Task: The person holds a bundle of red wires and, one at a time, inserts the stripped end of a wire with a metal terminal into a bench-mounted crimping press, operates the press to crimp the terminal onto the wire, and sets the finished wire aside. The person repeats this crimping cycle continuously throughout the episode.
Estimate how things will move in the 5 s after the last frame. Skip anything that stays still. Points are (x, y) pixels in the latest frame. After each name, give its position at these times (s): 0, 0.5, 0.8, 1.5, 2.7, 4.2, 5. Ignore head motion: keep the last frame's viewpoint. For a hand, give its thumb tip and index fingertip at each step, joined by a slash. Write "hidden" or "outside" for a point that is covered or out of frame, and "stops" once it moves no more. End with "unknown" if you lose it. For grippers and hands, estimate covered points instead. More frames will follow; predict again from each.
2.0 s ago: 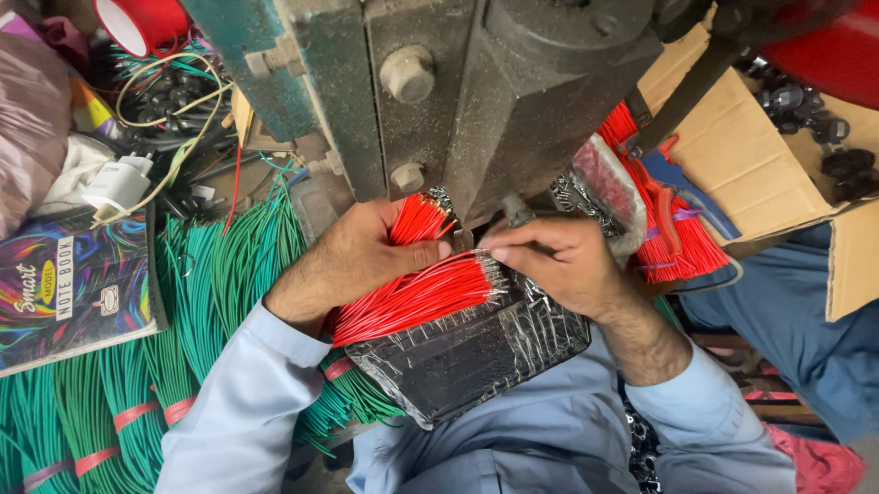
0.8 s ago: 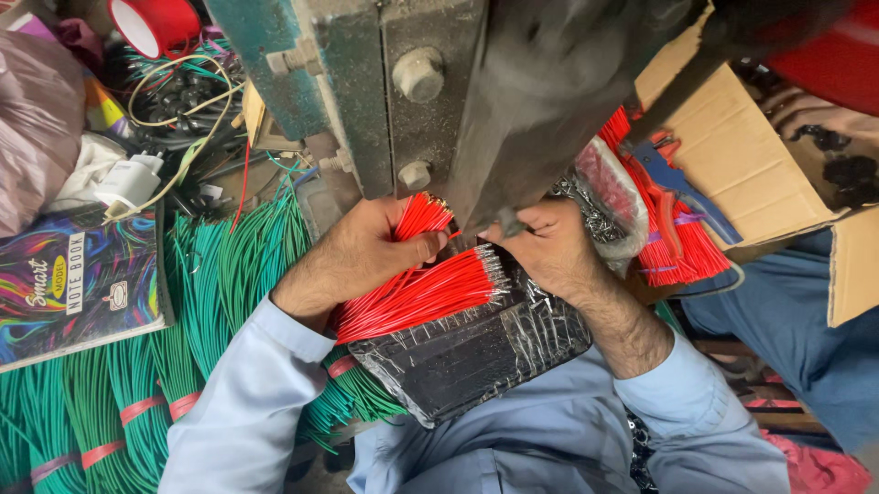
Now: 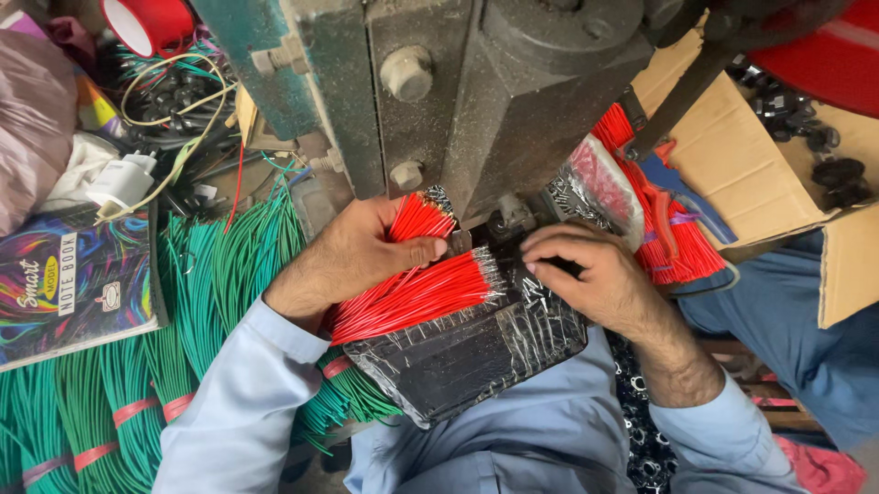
right hand: (535, 270)/(533, 259) (488, 230)/(488, 229) (485, 233)/(495, 240) (518, 278)/(515, 267) (504, 258)/(495, 247) (482, 229)/(485, 230) (477, 228)/(485, 233)

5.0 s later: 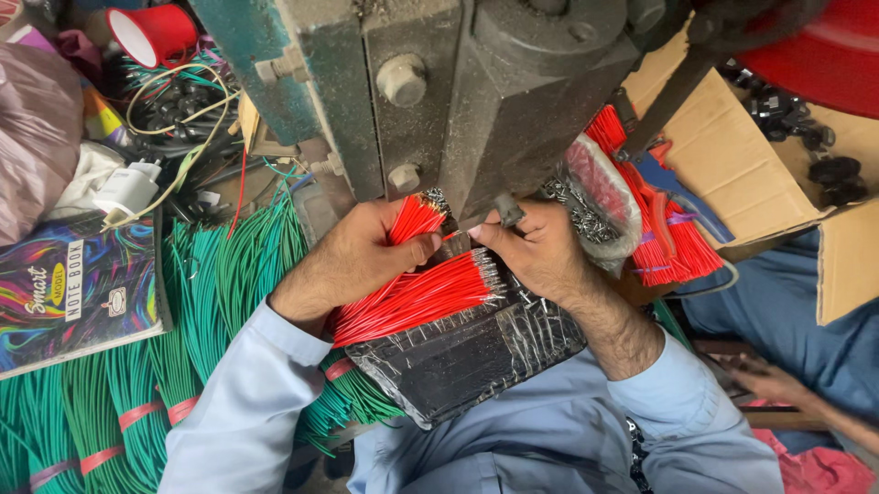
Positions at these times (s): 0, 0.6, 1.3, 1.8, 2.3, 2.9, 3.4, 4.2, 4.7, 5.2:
bundle of red wires: (404, 284) (401, 290) (379, 282) (378, 275) (398, 276) (402, 273) (399, 276) (401, 284) stops
left hand: (433, 245)/(435, 248) (430, 264)/(435, 238) (415, 238)/(415, 229) (413, 228)/(408, 224) (431, 237)/(434, 237) (432, 226)/(435, 220) (432, 240)/(437, 236) (436, 242)/(438, 249) (431, 247)/(436, 255) (436, 251)/(437, 256)
right hand: (477, 231)/(485, 236) (552, 270)/(545, 259) (528, 268)/(526, 260) (515, 270)/(519, 255) (550, 264)/(540, 253) (533, 263)/(535, 248) (552, 263)/(549, 253) (480, 234)/(488, 238) (473, 239)/(477, 239) (535, 275)/(537, 260)

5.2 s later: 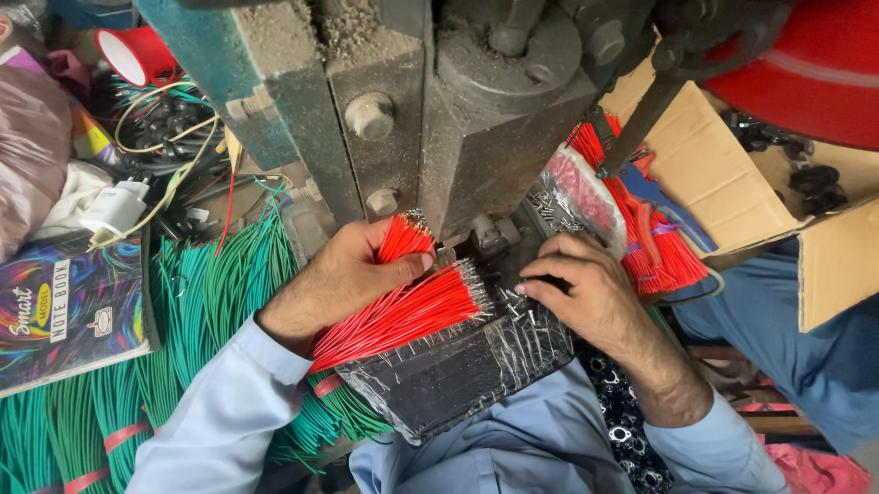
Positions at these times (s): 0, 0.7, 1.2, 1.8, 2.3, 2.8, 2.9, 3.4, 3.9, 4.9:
left hand: (425, 264)/(426, 269) (427, 264)/(429, 269) (425, 263)/(425, 272) (425, 261)/(425, 269) (429, 261)/(430, 267) (425, 263)/(425, 270) (422, 262)/(427, 264) (419, 259)/(425, 266) (435, 283)/(435, 273) (427, 265)/(431, 264)
right hand: (524, 286)/(526, 271) (534, 279)/(529, 261) (503, 243)/(490, 237) (473, 248)/(471, 247) (508, 299)/(505, 281) (479, 254)/(479, 250) (476, 250)/(479, 248) (467, 251)/(470, 252) (535, 294)/(519, 281) (519, 258)/(515, 247)

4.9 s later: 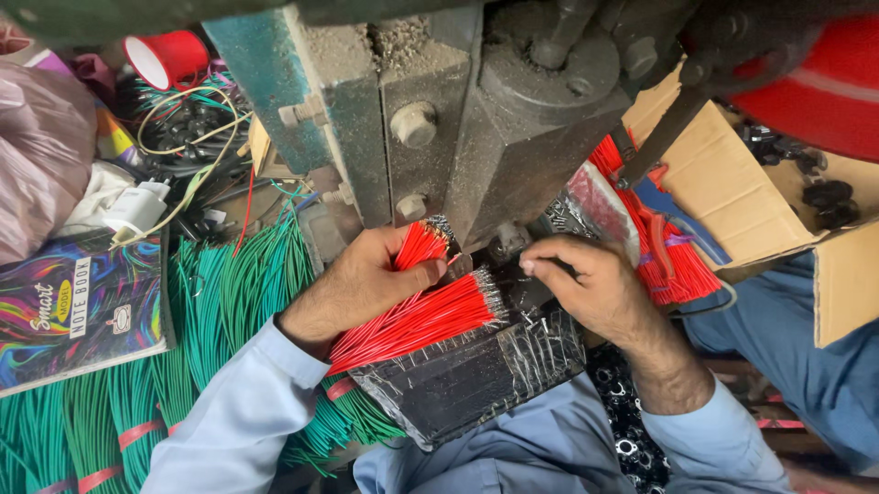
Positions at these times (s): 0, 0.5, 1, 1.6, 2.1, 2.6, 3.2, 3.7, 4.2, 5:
right hand: (531, 266)/(527, 255) (480, 255)/(488, 259) (490, 272)/(481, 263) (524, 260)/(515, 251) (480, 256)/(486, 259) (478, 254)/(482, 258) (522, 291)/(519, 282) (487, 254)/(492, 256) (476, 256)/(483, 260) (524, 262)/(516, 256)

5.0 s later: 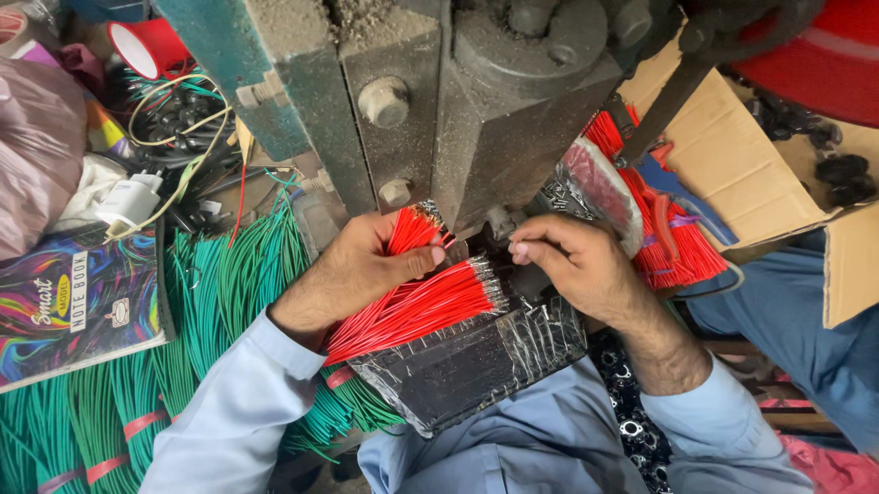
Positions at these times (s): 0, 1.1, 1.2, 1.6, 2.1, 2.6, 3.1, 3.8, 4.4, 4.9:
right hand: (525, 247)/(516, 241) (511, 277)/(502, 266) (534, 302)/(524, 288) (511, 249)/(506, 246) (479, 242)/(488, 244) (508, 275)/(497, 266) (524, 253)/(517, 243) (481, 238)/(487, 242) (484, 236)/(477, 230) (541, 296)/(542, 281)

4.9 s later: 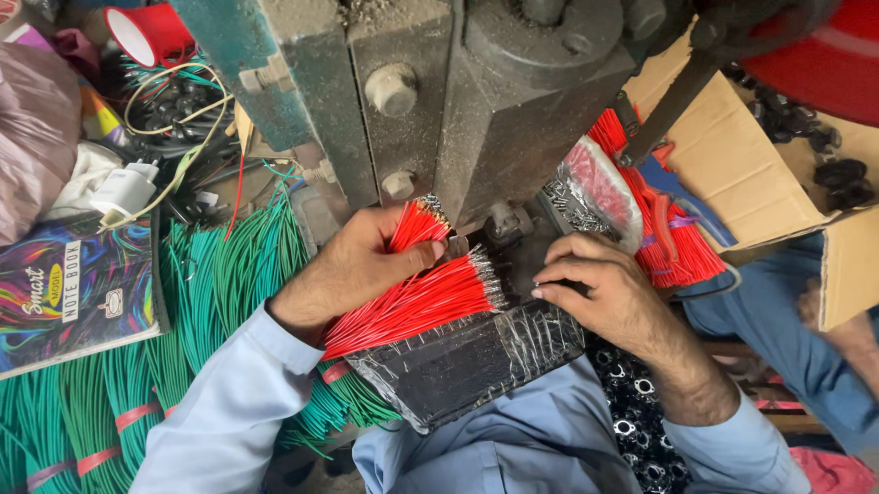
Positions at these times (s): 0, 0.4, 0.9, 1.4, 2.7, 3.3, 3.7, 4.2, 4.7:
right hand: (539, 294)/(540, 279) (502, 238)/(489, 231) (483, 234)/(487, 237) (472, 238)/(480, 242) (562, 265)/(542, 259) (477, 237)/(482, 238) (477, 236)/(477, 235) (573, 214)/(569, 199) (581, 230)/(570, 194)

